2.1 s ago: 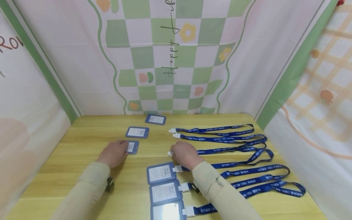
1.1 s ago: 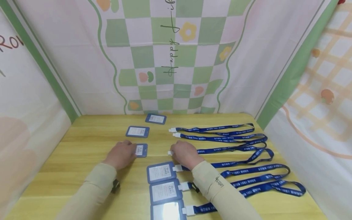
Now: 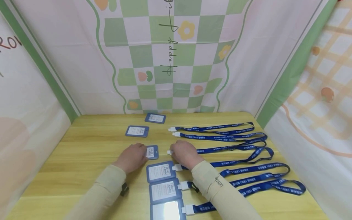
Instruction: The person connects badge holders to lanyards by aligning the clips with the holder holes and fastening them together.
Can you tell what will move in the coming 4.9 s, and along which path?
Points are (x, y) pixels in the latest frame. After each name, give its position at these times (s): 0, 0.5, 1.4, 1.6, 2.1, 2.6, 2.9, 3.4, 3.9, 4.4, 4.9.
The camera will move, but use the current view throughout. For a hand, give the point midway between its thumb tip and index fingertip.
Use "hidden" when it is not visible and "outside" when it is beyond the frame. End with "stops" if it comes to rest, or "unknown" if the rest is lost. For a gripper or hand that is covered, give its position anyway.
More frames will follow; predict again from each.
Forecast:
blue badge holder: (148, 152) (153, 153) (156, 154) (157, 154) stops

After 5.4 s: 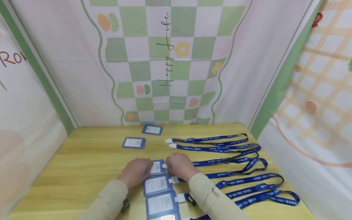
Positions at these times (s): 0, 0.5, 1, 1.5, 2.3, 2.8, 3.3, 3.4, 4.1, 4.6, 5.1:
right hand: (175, 168) (175, 167) (175, 166) (176, 166) (177, 166) (177, 166) (179, 155) (180, 153) (182, 148) stops

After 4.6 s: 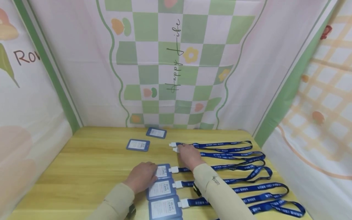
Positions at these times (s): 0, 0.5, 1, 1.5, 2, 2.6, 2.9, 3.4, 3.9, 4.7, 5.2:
left hand: (165, 174) (164, 174) (164, 173) (164, 174) (165, 173) (166, 172) (166, 172) (159, 166) (150, 153) stops
right hand: (186, 150) (186, 152) (185, 154) (185, 156) (183, 157) (179, 158) stops

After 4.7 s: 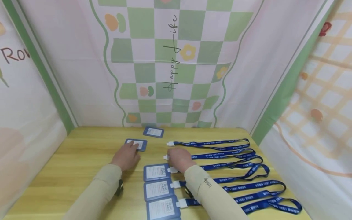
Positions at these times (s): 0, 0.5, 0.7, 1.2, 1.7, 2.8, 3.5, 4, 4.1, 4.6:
blue badge holder: (135, 145) (135, 145) (136, 145) (136, 146) (137, 148) (141, 152) (143, 154) (144, 155) (144, 155) (147, 156)
left hand: (146, 150) (146, 152) (146, 152) (147, 154) (147, 156) (151, 161) (153, 163) (156, 164) (157, 164) (161, 164)

